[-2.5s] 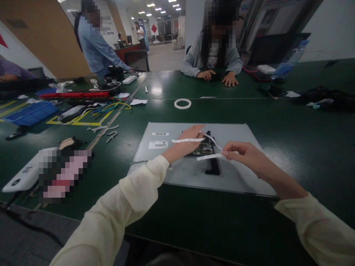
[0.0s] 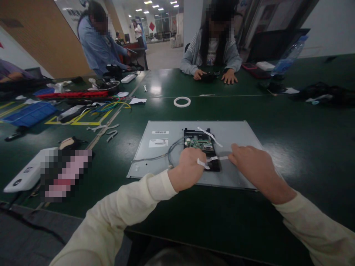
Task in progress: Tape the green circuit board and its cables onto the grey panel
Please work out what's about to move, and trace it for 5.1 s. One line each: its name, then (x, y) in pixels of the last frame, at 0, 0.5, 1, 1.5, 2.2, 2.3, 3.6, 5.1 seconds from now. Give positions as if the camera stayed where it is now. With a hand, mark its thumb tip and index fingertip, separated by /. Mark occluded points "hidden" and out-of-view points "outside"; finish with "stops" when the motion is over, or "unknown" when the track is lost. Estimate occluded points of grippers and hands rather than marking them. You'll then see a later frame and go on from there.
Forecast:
white tape strip: (217, 158) (217, 160) (210, 160) (201, 160) stops
white tape strip: hidden (198, 153) (198, 151) (208, 135) (196, 144) (196, 145) (172, 146) (173, 145)
right hand: (233, 153)/(236, 156) (213, 159)/(209, 155) (210, 158)/(208, 152) (221, 147)/(222, 144) (208, 158)/(205, 149) (209, 158)/(205, 149) (206, 167)/(197, 161) (198, 187)/(186, 169)

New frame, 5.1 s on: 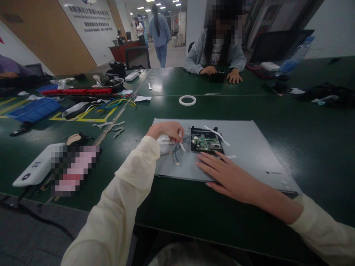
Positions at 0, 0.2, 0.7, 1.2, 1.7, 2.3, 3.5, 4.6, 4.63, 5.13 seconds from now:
left hand: (182, 143)/(182, 141) (182, 144)/(182, 141) (182, 144)/(182, 140) (182, 145)/(182, 140) (182, 141)/(182, 138) (183, 137)/(181, 135) (181, 141)/(181, 139) (180, 134)/(175, 134) (180, 134)/(175, 134) (179, 137)/(179, 139)
right hand: (208, 184)/(196, 166) (228, 185)/(216, 165) (235, 181)/(227, 158) (208, 184)/(196, 166) (185, 167)/(178, 158) (187, 166)/(178, 155) (186, 166)/(180, 156) (187, 167)/(181, 160) stops

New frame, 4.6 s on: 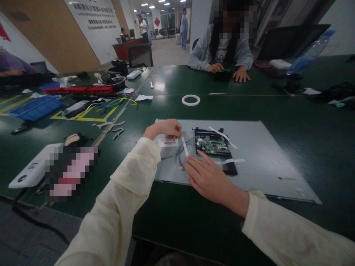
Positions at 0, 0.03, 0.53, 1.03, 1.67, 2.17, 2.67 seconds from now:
grey metal panel: (220, 155) (220, 155) (220, 155) (220, 155) (225, 160) (247, 169) (288, 172)
left hand: (182, 137)/(177, 137) (182, 137)/(177, 137) (181, 141)/(181, 142) (186, 147)/(182, 144) (177, 142)/(175, 141) (171, 139)/(167, 139) (174, 140)/(171, 138)
right hand: (189, 175)/(183, 166) (189, 175)/(183, 167) (189, 176)/(182, 166) (186, 188)/(174, 169) (190, 187)/(178, 173) (208, 196)/(200, 173) (225, 173)/(227, 157)

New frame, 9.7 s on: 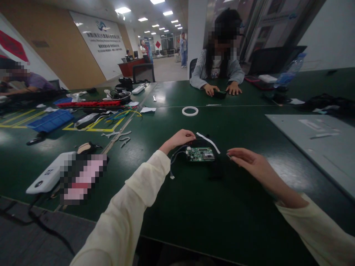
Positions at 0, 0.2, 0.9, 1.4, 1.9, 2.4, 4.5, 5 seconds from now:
white tape strip: hidden (245, 160) (242, 163) (231, 155) (226, 162) (225, 162) (222, 165) (222, 165)
white tape strip: (324, 135) (324, 135) (324, 135) (324, 135) (324, 135) (324, 135) hidden (293, 108)
left hand: (196, 138)/(197, 141) (194, 138)/(195, 140) (226, 164)/(231, 154) (221, 158)/(216, 163) (209, 164)/(208, 166) (225, 164)/(223, 167) (222, 166)/(207, 169) (223, 165)/(208, 168)
right hand: (232, 159)/(228, 152) (237, 162)/(232, 155) (248, 149)/(236, 148) (237, 152)/(227, 155) (228, 160)/(225, 158) (226, 159)/(223, 159) unknown

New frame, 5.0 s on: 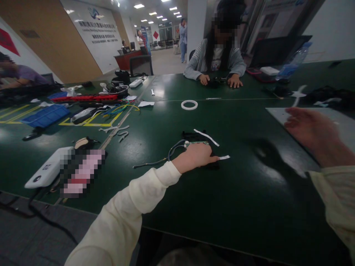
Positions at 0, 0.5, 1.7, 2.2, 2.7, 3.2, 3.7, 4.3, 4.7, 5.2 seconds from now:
grey metal panel: (321, 137) (321, 137) (333, 147) (324, 148) (302, 152) (288, 156) (277, 161) (249, 170) (243, 170) (242, 171)
green circuit board on black bracket with cables: (197, 146) (197, 146) (200, 146) (200, 146) (201, 146) (197, 136) (193, 131) (210, 136) (219, 153) (219, 155)
white tape strip: (221, 158) hidden (215, 159) (215, 159) (215, 159) (210, 149) (207, 143) (227, 151) (235, 169) (235, 172)
white tape strip: (297, 98) (194, 150) (187, 138) (188, 139) (188, 139) (175, 126) (168, 121) (185, 129) (201, 145) (202, 147)
left hand: (222, 158)/(207, 162) (208, 160)/(210, 160) (203, 151)/(199, 143) (198, 156)/(201, 141) (198, 156)/(201, 141) (191, 147)/(195, 135) (187, 141)/(191, 126) (204, 145)/(208, 130) (214, 162)/(217, 148) (216, 165)/(216, 149)
right hand: (305, 108)/(283, 108) (206, 155)/(194, 150) (266, 133)/(275, 129) (252, 135)/(256, 130) (235, 147)/(235, 139) (232, 150)/(229, 138) (220, 169)/(212, 156) (218, 228)/(195, 197) (212, 220)/(193, 205) (211, 217)/(194, 211)

